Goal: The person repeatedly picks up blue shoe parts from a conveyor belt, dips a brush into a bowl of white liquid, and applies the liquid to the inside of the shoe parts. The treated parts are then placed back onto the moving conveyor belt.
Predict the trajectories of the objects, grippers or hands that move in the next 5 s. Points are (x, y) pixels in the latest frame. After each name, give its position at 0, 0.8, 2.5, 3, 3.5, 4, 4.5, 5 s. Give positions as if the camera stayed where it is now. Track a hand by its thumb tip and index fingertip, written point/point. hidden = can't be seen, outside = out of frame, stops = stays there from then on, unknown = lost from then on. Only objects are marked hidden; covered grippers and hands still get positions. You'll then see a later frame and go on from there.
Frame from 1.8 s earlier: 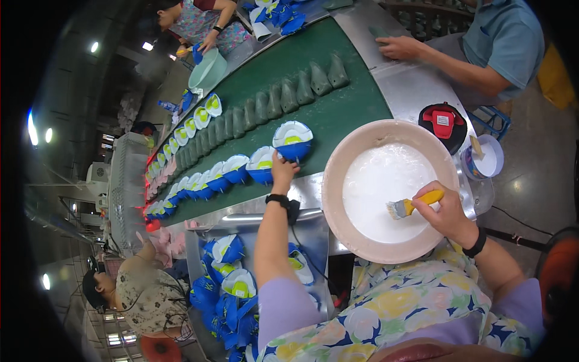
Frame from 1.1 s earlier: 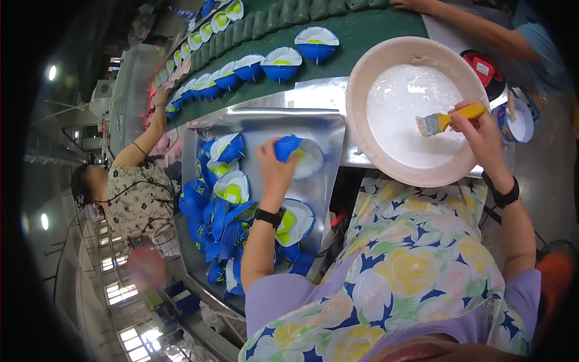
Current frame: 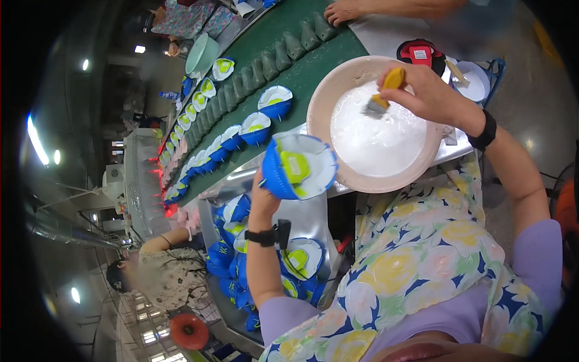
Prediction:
yellow-handled brush: (385, 93) (378, 105) (384, 109) (401, 99) (422, 119) (405, 124) (407, 119) (387, 142)
blue shoe upper: (299, 166) (317, 113) (334, 134) (281, 110) (284, 95) stops
blue shoe upper: (236, 208) (236, 208) (236, 208) (236, 208) (236, 208) (252, 211) (301, 202) (300, 204)
left hand: (279, 171)/(275, 152) (294, 136)/(278, 119) (302, 123)/(313, 108) (283, 117)/(280, 112) (260, 134)/(246, 127) (264, 210)/(244, 202) (287, 225)/(274, 215) (300, 217)/(307, 203)
right hand: (384, 96)/(384, 86) (374, 93)/(380, 95) (383, 120)/(381, 107) (402, 94)/(406, 90) (426, 116)/(427, 114) (406, 123)/(410, 116) (404, 118)/(409, 114) (392, 155)/(389, 145)

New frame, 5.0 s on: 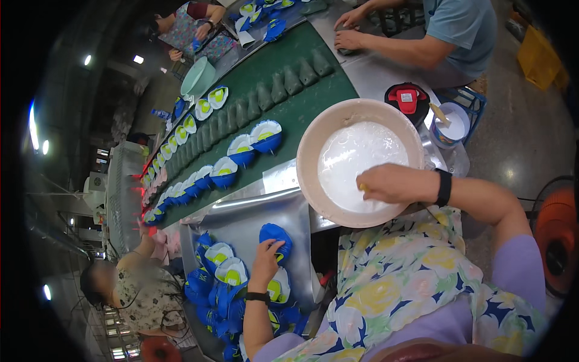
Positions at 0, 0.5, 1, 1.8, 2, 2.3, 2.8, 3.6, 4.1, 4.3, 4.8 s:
yellow-handled brush: (363, 186) (386, 133) (380, 126) (364, 176) (389, 140) (375, 131) (379, 134) (390, 130) (403, 157) (410, 150) (403, 156)
blue shoe upper: (275, 243) (281, 197) (308, 161) (336, 190) (338, 186) (337, 176) (343, 173) (282, 140) (286, 131) (275, 133) (275, 133)
left hand: (274, 255)/(281, 242) (257, 193)/(259, 178) (288, 171)/(284, 154) (315, 166)/(335, 162) (323, 170)/(346, 166) (314, 167)/(340, 161) (310, 155)/(322, 142) (274, 149)/(272, 142) (282, 151)/(269, 145) (241, 185)/(223, 177) (236, 308)/(241, 306)
right hand: (367, 199)/(365, 190) (386, 136)/(387, 126) (375, 122)/(383, 120) (371, 170)/(362, 164) (388, 157)/(384, 143) (373, 142)/(375, 130) (382, 146)/(381, 136) (390, 125)/(397, 125) (406, 156)/(409, 150) (415, 146)/(414, 144) (411, 145)/(411, 145)

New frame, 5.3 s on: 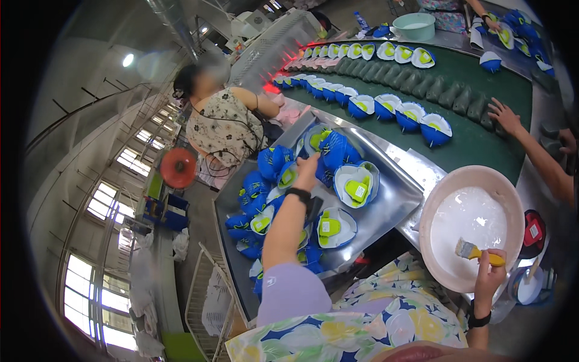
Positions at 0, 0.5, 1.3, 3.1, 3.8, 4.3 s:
yellow-handled brush: (479, 254) (477, 254) (483, 252) (452, 234) (519, 207) (493, 218)
blue shoe upper: (356, 184) (356, 184) (356, 184) (391, 171) (456, 186) (466, 183)
left hand: (317, 153)/(304, 155) (299, 269)/(278, 262) (339, 181)/(339, 168) (379, 166)/(383, 148) (438, 171)/(445, 154) (445, 179)/(446, 156)
right hand: (488, 254)/(487, 255) (482, 254)/(483, 255) (490, 250)/(491, 249) (447, 244)/(452, 238) (514, 204)/(521, 207) (497, 211)/(496, 215)

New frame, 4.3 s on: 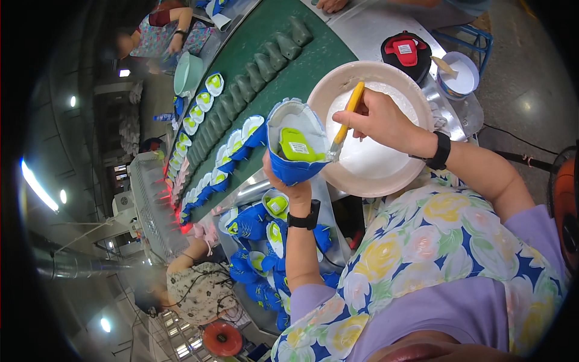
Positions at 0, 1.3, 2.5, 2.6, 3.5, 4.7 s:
yellow-handled brush: (346, 122) (333, 116) (373, 120) (366, 126) (383, 111) (364, 95)
blue shoe upper: (297, 142) (331, 162) (264, 118) stops
blue shoe upper: (277, 205) (277, 205) (287, 197) (289, 198) (296, 185) (315, 140)
left hand: (289, 160)/(268, 150) (302, 153)/(312, 138) (280, 196)/(266, 194) (285, 198)/(266, 197) (291, 192)/(279, 173) (286, 148)/(298, 134)
right hand: (337, 117)/(348, 114) (336, 127)/(334, 115) (371, 118)/(372, 112) (365, 128)/(365, 120) (382, 118)/(382, 110) (365, 101)/(361, 90)

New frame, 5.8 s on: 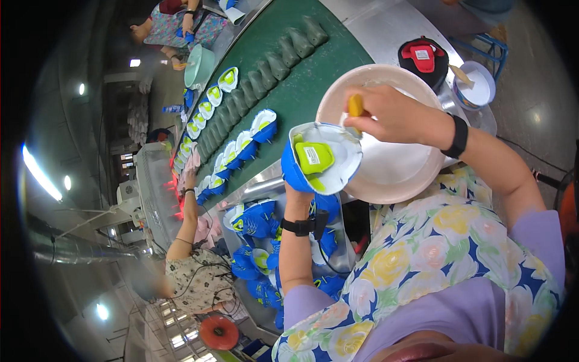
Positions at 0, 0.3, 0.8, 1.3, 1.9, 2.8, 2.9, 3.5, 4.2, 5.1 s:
yellow-handled brush: (355, 113) (392, 122) (391, 127) (365, 152) (387, 127) (372, 119) (372, 119) (359, 126) (377, 113) (403, 86)
blue shoe upper: (321, 158) (282, 119) stops
blue shoe upper: (327, 207) (327, 207) (327, 207) (314, 208) (300, 199) (318, 138) (320, 139) (344, 159) (328, 139) (289, 104)
left hand: (293, 150)/(300, 133) (277, 124)/(273, 119) (276, 134)/(266, 130) (304, 214)/(294, 205) (294, 203)/(286, 189) (295, 151)/(286, 136) (297, 148)/(286, 134) (329, 152)/(352, 152) (305, 137)/(304, 126) (268, 155)/(254, 146)
right hand: (350, 124)/(356, 111) (391, 124)/(396, 115) (390, 127)/(393, 120) (366, 163)/(368, 153) (387, 134)/(386, 124) (364, 112)/(372, 107) (365, 113)/(373, 106) (358, 140)/(356, 129) (380, 122)/(377, 111) (408, 71)/(404, 73)

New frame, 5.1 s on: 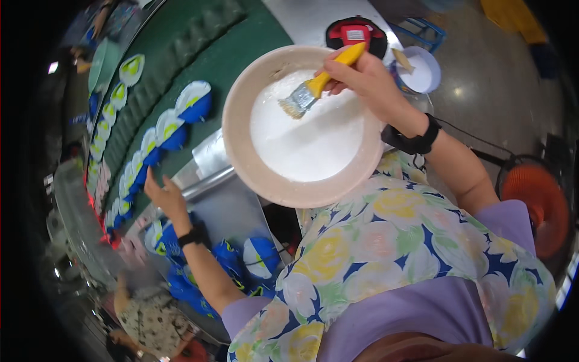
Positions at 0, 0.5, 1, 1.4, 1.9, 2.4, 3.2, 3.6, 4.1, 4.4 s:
yellow-handled brush: (320, 82) (319, 75) (311, 76) (301, 92) (291, 126) (299, 139) (336, 93) (290, 105) (272, 95) (276, 121)
blue shoe upper: (179, 253) (179, 253) (204, 229) (215, 214) (206, 217) (183, 208) (202, 197) (226, 189) (217, 167) (216, 172)
left hand: (167, 175)/(150, 168) (203, 241)/(192, 253) (200, 244)/(207, 247) (226, 233)/(223, 227) (202, 227)/(193, 216) (173, 225)/(168, 204) (179, 221)/(174, 198) (211, 197)/(200, 174) (212, 179)/(197, 166) (208, 186)/(187, 175)
right hand: (329, 64)/(323, 64) (325, 59)/(319, 57) (330, 52)/(316, 47) (308, 73)/(300, 65) (294, 140)/(289, 126) (303, 150)/(301, 139) (350, 53)/(331, 45) (291, 111)/(284, 91) (262, 105)/(277, 80) (265, 116)/(281, 106)

